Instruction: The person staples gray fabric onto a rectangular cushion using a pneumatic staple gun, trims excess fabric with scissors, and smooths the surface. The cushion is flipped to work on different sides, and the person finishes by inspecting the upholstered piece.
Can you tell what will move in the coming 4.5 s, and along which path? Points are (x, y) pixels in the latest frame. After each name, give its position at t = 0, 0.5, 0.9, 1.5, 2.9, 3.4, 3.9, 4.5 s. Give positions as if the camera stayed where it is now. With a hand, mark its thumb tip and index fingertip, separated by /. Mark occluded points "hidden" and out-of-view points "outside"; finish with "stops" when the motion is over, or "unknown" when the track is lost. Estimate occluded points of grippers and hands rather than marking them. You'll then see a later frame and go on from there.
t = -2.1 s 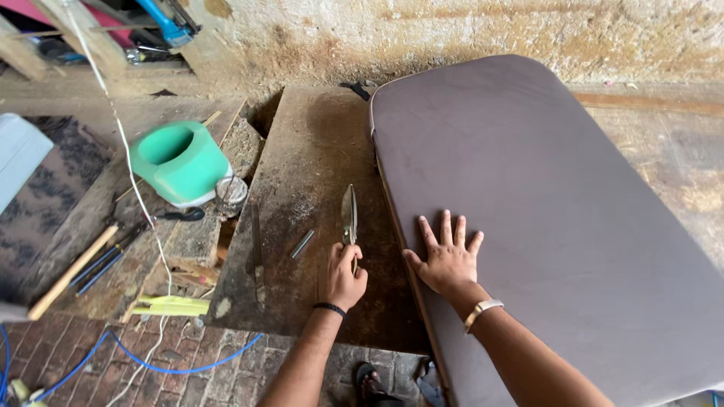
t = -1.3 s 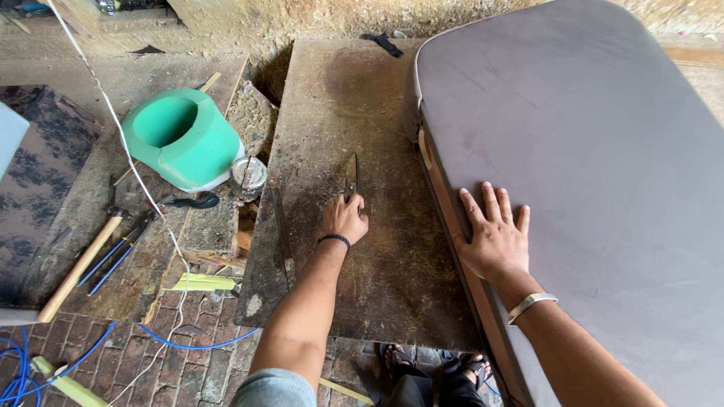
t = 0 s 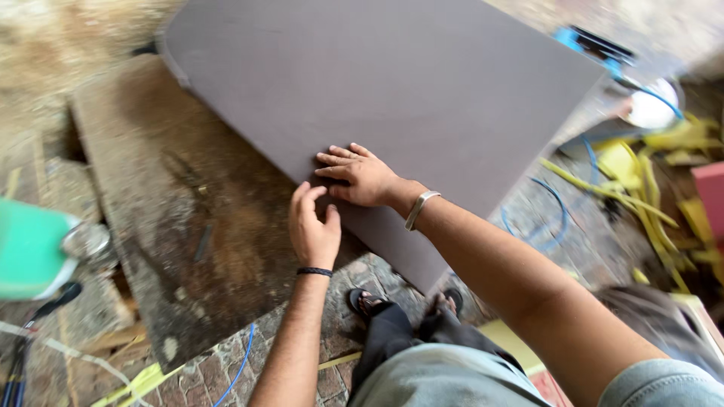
gray upholstered cushion: (379, 102) (379, 102) (379, 102) (379, 102) (379, 102) (369, 107) (371, 104) (326, 213)
left hand: (332, 206)/(320, 190) (471, 235)/(496, 210) (476, 240)/(491, 212) (468, 234)/(487, 213) (414, 205)/(383, 173) (379, 204)/(335, 189) (347, 243)/(334, 254) (215, 355)/(173, 377)
right hand: (330, 192)/(316, 170) (457, 252)/(471, 215) (479, 379)/(487, 377) outside (528, 210)/(532, 196) (499, 79)/(538, 41) (495, 78)/(512, 88) (457, 360)/(440, 327)

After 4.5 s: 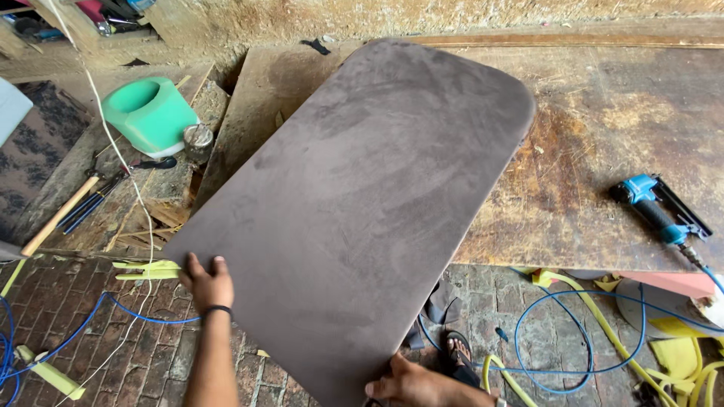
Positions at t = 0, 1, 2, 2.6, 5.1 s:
gray upholstered cushion: (356, 209) (355, 205) (342, 206) (335, 200) outside
left hand: (218, 254)/(183, 250) (229, 280)/(225, 276) (215, 244)/(249, 236) (207, 254)/(237, 239) outside
right hand: (380, 381)/(387, 355) (445, 267)/(440, 288) (392, 314)/(400, 314) (396, 314)/(422, 315) (310, 305)/(368, 286)

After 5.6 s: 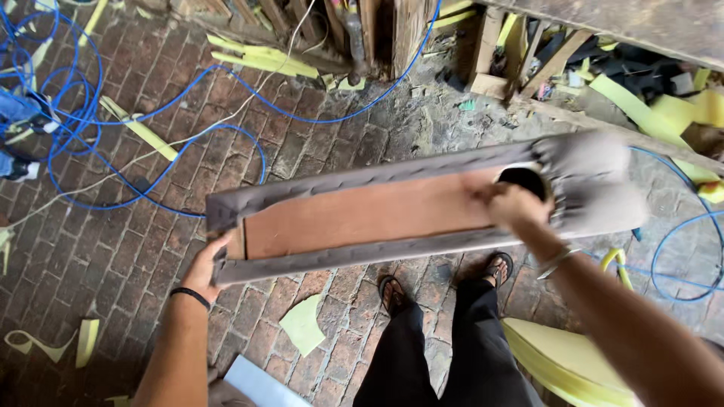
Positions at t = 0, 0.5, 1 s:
gray upholstered cushion: (419, 211) (345, 234) (336, 233)
left hand: (223, 231)/(234, 235) (272, 239)/(262, 231) (404, 212)/(412, 205)
right hand: (466, 189)/(477, 208) (362, 235)/(372, 226) (402, 207)/(397, 199)

